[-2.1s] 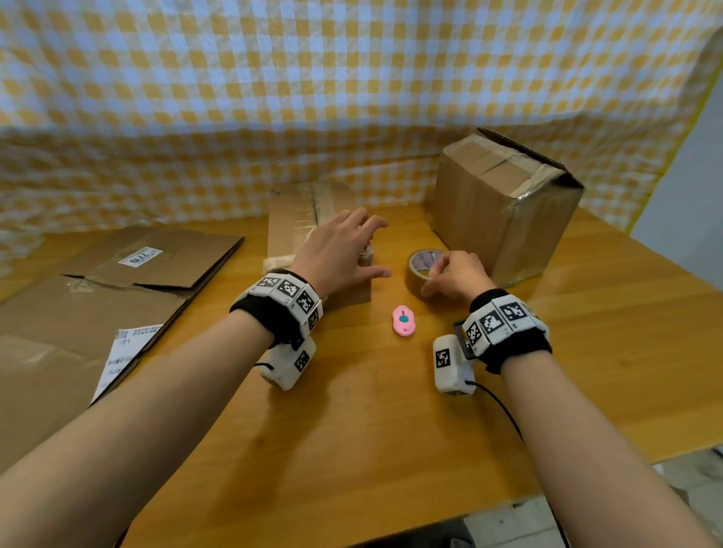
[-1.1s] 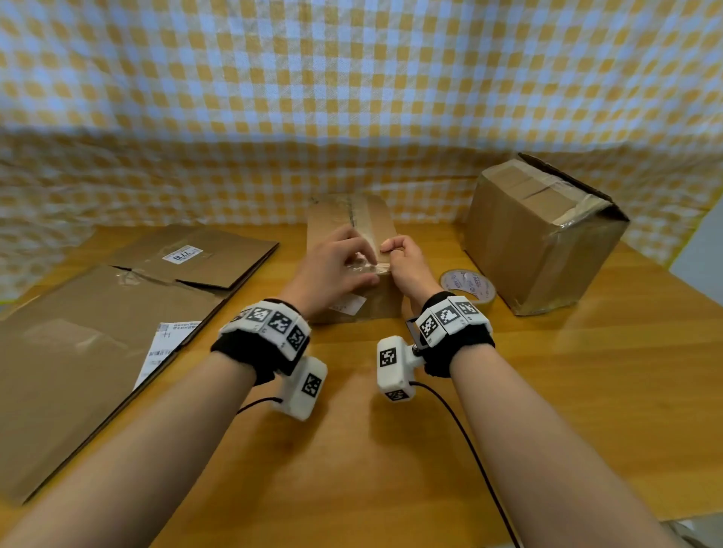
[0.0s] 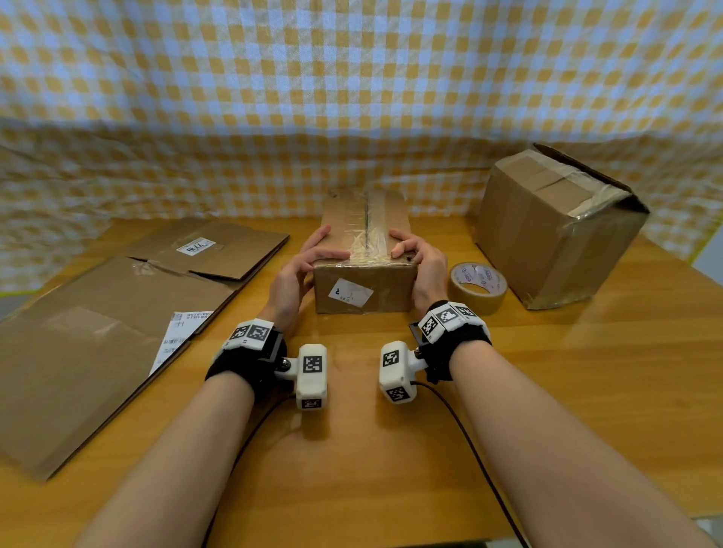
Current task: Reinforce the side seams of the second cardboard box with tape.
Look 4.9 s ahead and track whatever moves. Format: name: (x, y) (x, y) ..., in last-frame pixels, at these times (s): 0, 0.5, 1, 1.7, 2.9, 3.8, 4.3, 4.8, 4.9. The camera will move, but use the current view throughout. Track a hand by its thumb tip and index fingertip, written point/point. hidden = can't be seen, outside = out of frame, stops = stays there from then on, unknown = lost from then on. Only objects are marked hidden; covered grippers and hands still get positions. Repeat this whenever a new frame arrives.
small cardboard box with Sanrio lettering: (365, 252) (366, 253) (365, 251) (357, 184) (360, 216) (362, 215) (366, 217) (386, 163) (389, 208)
left hand: (312, 256)/(348, 257) (329, 272)/(347, 257) (336, 245)/(332, 259) (354, 187)/(356, 209) (333, 170)/(298, 107) (347, 166)/(333, 141) (308, 113)/(293, 108) (344, 162)/(296, 73) (362, 202)/(324, 122)
right hand: (410, 254)/(393, 257) (410, 252)/(393, 256) (404, 247)/(398, 261) (357, 230)/(412, 180) (373, 218)/(417, 158) (386, 155)/(398, 141) (431, 175)/(401, 213) (456, 154)/(419, 164) (445, 186)/(425, 197)

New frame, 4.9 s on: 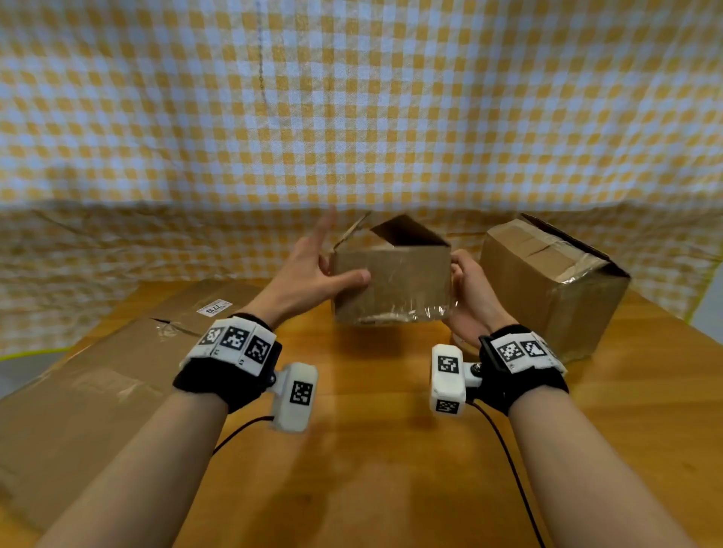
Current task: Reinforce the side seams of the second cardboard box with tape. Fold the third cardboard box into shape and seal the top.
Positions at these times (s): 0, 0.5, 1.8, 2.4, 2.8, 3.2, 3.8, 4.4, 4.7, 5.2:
small cardboard box with Sanrio lettering: (392, 275) (389, 307) (467, 306) (503, 302) stops
foldable cardboard box with white shipping labels: (113, 382) (113, 382) (113, 382) (96, 396) (188, 411) (266, 404) (281, 414) (268, 379) (294, 355) (295, 315)
left hand: (369, 274)/(336, 208) (362, 325)/(358, 289) (351, 326)/(341, 298) (241, 357)/(232, 336) (341, 351)/(330, 321) (391, 355)/(380, 333) (267, 342)/(241, 344) (253, 259)/(245, 262) (255, 232)/(259, 233) (301, 153)/(295, 138)
right hand: (441, 257)/(424, 267) (440, 322)/(429, 317) (419, 329)/(425, 334) (334, 346)/(338, 349) (343, 333)/(340, 347) (386, 352)/(378, 353) (375, 356)/(376, 346) (416, 317)/(436, 308) (407, 286)/(396, 297) (374, 315)/(383, 308)

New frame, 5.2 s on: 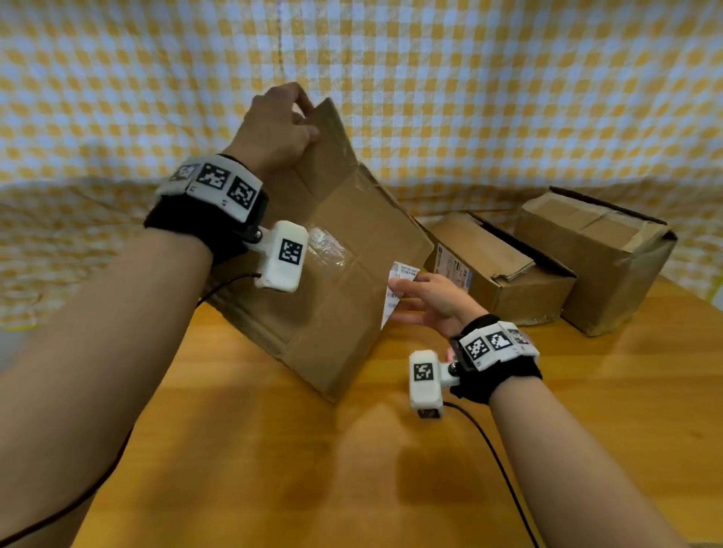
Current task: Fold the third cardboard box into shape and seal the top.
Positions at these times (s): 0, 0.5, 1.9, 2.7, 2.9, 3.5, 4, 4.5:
foldable cardboard box with white shipping labels: (322, 258) (349, 235) (335, 266) (352, 278) (353, 274) (353, 269) (354, 288) (357, 287)
left hand: (320, 126)/(315, 111) (398, 122)/(410, 107) (281, 215)/(233, 181) (304, 238)/(271, 212) (307, 231)/(276, 179) (332, 183)/(300, 148) (345, 284)/(356, 226) (347, 273)/(352, 233)
right hand: (388, 284)/(398, 279) (425, 245)/(458, 256) (418, 233)/(412, 249) (426, 268)/(431, 238) (424, 252)/(427, 230) (434, 241)/(420, 236) (453, 233)/(456, 225) (453, 272)/(446, 289)

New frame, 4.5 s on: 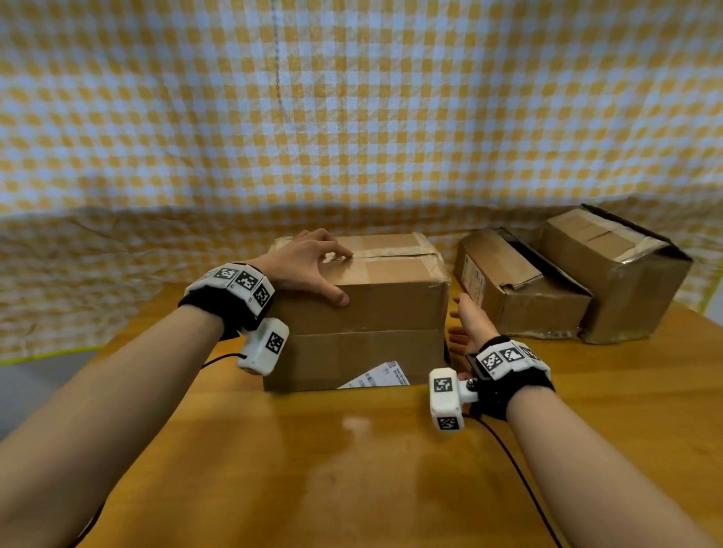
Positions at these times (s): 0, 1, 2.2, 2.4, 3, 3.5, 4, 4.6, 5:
foldable cardboard box with white shipping labels: (359, 313) (343, 267) (375, 314) (378, 312) (376, 317) (375, 318) (372, 324) (364, 333) (374, 333)
left hand: (348, 298)/(352, 258) (289, 278)/(318, 287) (354, 299)/(353, 272) (348, 282)/(328, 281) (336, 325)/(323, 240) (354, 267)/(296, 218) (355, 320)/(349, 290) (349, 257)/(311, 235) (389, 309)/(377, 291)
right hand: (452, 293)/(446, 310) (381, 224)/(360, 232) (413, 280)/(399, 269) (427, 274)/(425, 269) (442, 284)/(432, 272) (442, 279)/(431, 272) (432, 278)/(427, 253) (382, 327)/(374, 306) (390, 325)/(385, 306)

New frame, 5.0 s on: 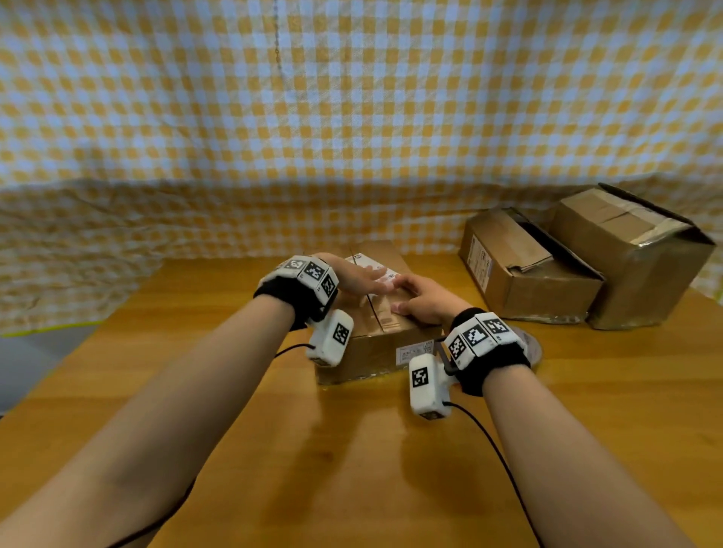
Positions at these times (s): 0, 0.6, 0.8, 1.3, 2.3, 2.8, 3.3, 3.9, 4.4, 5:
foldable cardboard box with white shipping labels: (375, 314) (376, 325) (375, 330) (376, 330) (373, 335) stops
roll of tan packing tape: (525, 350) (498, 354) (498, 350) (408, 273) (379, 275) (382, 281) (379, 283) (384, 280) (377, 281) (391, 277)
left hand: (390, 290)/(379, 271) (400, 325)/(386, 287) (400, 329)/(387, 290) (400, 326)/(377, 276) (379, 288)/(360, 244) (375, 289)/(367, 256) (360, 280)/(364, 265) (360, 282)/(369, 264) (353, 280)/(353, 281) (360, 246)/(361, 251)
right hand: (391, 306)/(387, 287) (481, 363)/(492, 348) (491, 364)/(494, 352) (407, 274)/(404, 267) (388, 304)/(383, 289) (380, 306)/(375, 290) (379, 309)/(374, 291) (377, 304)/(378, 294) (374, 309)/(386, 308) (389, 307)/(391, 288)

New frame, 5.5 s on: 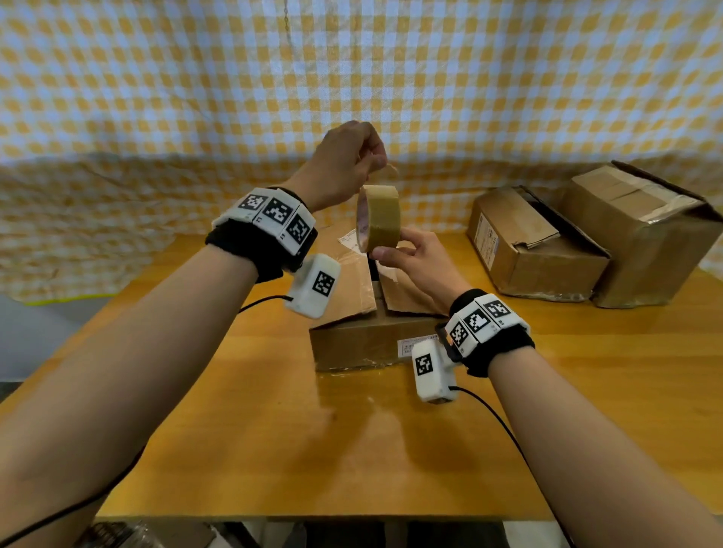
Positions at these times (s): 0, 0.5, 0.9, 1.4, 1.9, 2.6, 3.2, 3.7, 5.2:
roll of tan packing tape: (378, 219) (369, 247) (373, 243) (374, 245) (376, 245) (372, 245) (372, 242) stops
left hand: (379, 157)/(378, 159) (365, 183)/(361, 183) (370, 195)/(368, 195) (370, 206)/(368, 204) (367, 200)/(364, 200) (354, 219)/(358, 220) (354, 222)/(356, 223) (350, 217)/(358, 218) (364, 232)/(367, 222)
right hand: (375, 250)/(371, 236) (367, 264)/(364, 260) (375, 261)/(368, 250) (377, 268)/(368, 249) (380, 257)/(374, 246) (381, 258)/(374, 247) (383, 257)/(376, 241) (380, 263)/(371, 248) (382, 256)/(370, 247)

